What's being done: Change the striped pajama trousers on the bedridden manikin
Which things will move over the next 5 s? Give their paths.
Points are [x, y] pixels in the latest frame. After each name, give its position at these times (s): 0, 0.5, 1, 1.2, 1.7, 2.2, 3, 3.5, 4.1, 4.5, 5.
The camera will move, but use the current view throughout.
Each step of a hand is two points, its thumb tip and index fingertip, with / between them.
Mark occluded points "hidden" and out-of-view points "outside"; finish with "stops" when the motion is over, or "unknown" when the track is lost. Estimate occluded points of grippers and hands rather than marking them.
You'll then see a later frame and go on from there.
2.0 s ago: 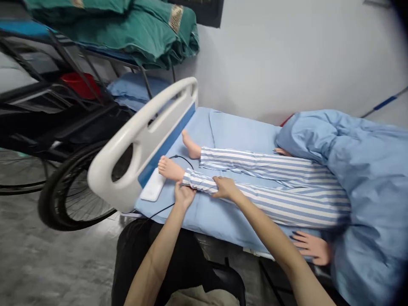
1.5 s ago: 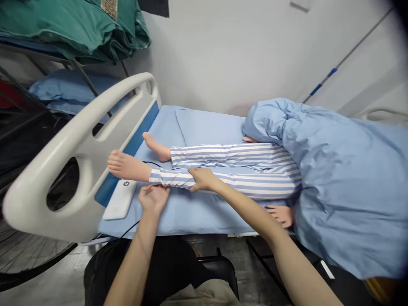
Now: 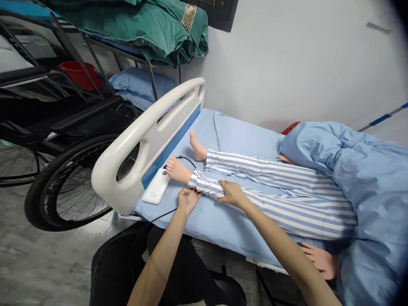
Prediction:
manikin leg in striped pajama trousers: [245, 197] [248, 195] [285, 178] [306, 170] [250, 193] [247, 200] [253, 201] stops
manikin leg in striped pajama trousers: [265, 171] [265, 171] [265, 171] [265, 171] [265, 171] [265, 171] [265, 171] [265, 171] [266, 153] [264, 152] [272, 156]
left hand: [190, 191]/[191, 185] [190, 184]/[191, 182] [224, 143]/[226, 142] [246, 120]/[257, 123] [193, 174]/[197, 172] [192, 190]/[192, 189] [197, 186]/[191, 187] unknown
right hand: [219, 200]/[220, 184] [228, 202]/[228, 179] [281, 189]/[279, 163] [301, 184]/[299, 159] [242, 200]/[242, 179] [236, 206]/[236, 186] [235, 208]/[234, 186] [244, 194]/[240, 179] [260, 173]/[256, 157] [263, 175]/[259, 157] [272, 175]/[269, 160]

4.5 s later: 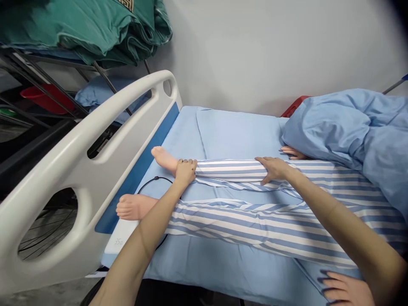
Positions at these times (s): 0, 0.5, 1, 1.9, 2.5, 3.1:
manikin leg in striped pajama trousers: [252, 173] [255, 173] [263, 149] [274, 146] [253, 166] [254, 166]
left hand: [197, 169]/[196, 165] [200, 167]/[197, 165] [207, 162]/[204, 153] [220, 168]/[218, 156] [197, 164]/[198, 156] [198, 168]/[197, 159]
right hand: [265, 182]/[257, 159] [277, 181]/[270, 160] [308, 169]/[305, 140] [326, 165]/[326, 133] [284, 179]/[280, 156] [284, 180]/[282, 156]

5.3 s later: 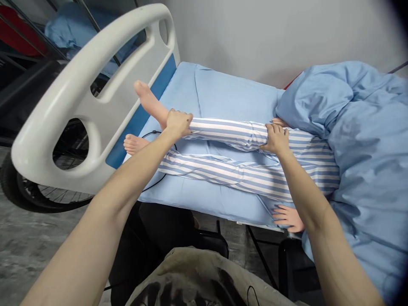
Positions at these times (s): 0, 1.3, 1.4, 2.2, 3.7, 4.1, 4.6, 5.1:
manikin leg in striped pajama trousers: [239, 134] [267, 113] [266, 113] [261, 114] [236, 136] [238, 136] [236, 134] [235, 134]
right hand: [259, 144]/[267, 125] [294, 129]/[319, 102] [294, 129]/[318, 103] [290, 127]/[312, 102] [255, 144]/[261, 127] [253, 139]/[258, 128] [245, 140]/[247, 126] [248, 142]/[249, 125]

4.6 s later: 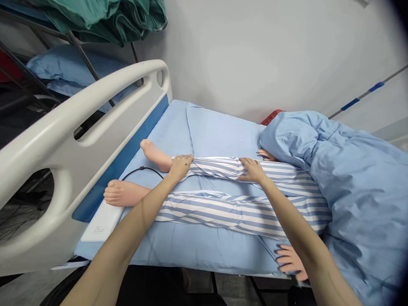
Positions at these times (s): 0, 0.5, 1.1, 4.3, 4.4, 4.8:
manikin leg in striped pajama trousers: [229, 212] [229, 212] [229, 212] [233, 202] [229, 201] [227, 210]
left hand: [190, 160]/[191, 161] [185, 160]/[188, 160] [186, 174]/[187, 167] unknown
right hand: [238, 174]/[239, 160] [242, 175]/[241, 159] [241, 180]/[243, 166] [306, 248]/[299, 207] [296, 245]/[290, 206] [261, 236]/[256, 205]

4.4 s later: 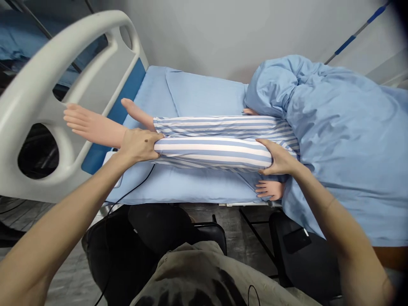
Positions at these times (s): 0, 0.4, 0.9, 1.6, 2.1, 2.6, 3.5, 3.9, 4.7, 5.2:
manikin leg in striped pajama trousers: [212, 152] [210, 159] [209, 157] [226, 153] [224, 155] [208, 158] [207, 161] [210, 159] [222, 156] [207, 158]
right hand: [260, 169]/[255, 140] [238, 172]/[232, 149] [254, 171]/[246, 144] [278, 169]/[273, 136] [278, 170]/[274, 137] [255, 172]/[248, 146] [247, 174]/[241, 148] [257, 172]/[249, 144] [271, 170]/[266, 136] [251, 171]/[244, 144]

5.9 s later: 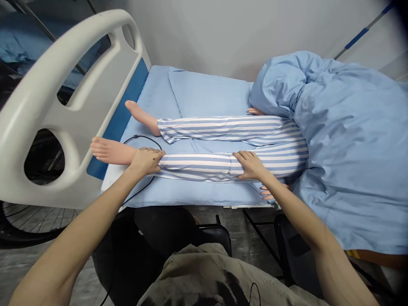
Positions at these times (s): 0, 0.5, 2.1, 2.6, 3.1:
left hand: [157, 164]/[162, 159] [158, 166]/[165, 160] [155, 171]/[161, 162] [166, 134]/[167, 119] [166, 131]/[165, 119]
right hand: [238, 176]/[233, 155] [236, 176]/[231, 156] [151, 137]/[157, 127] unknown

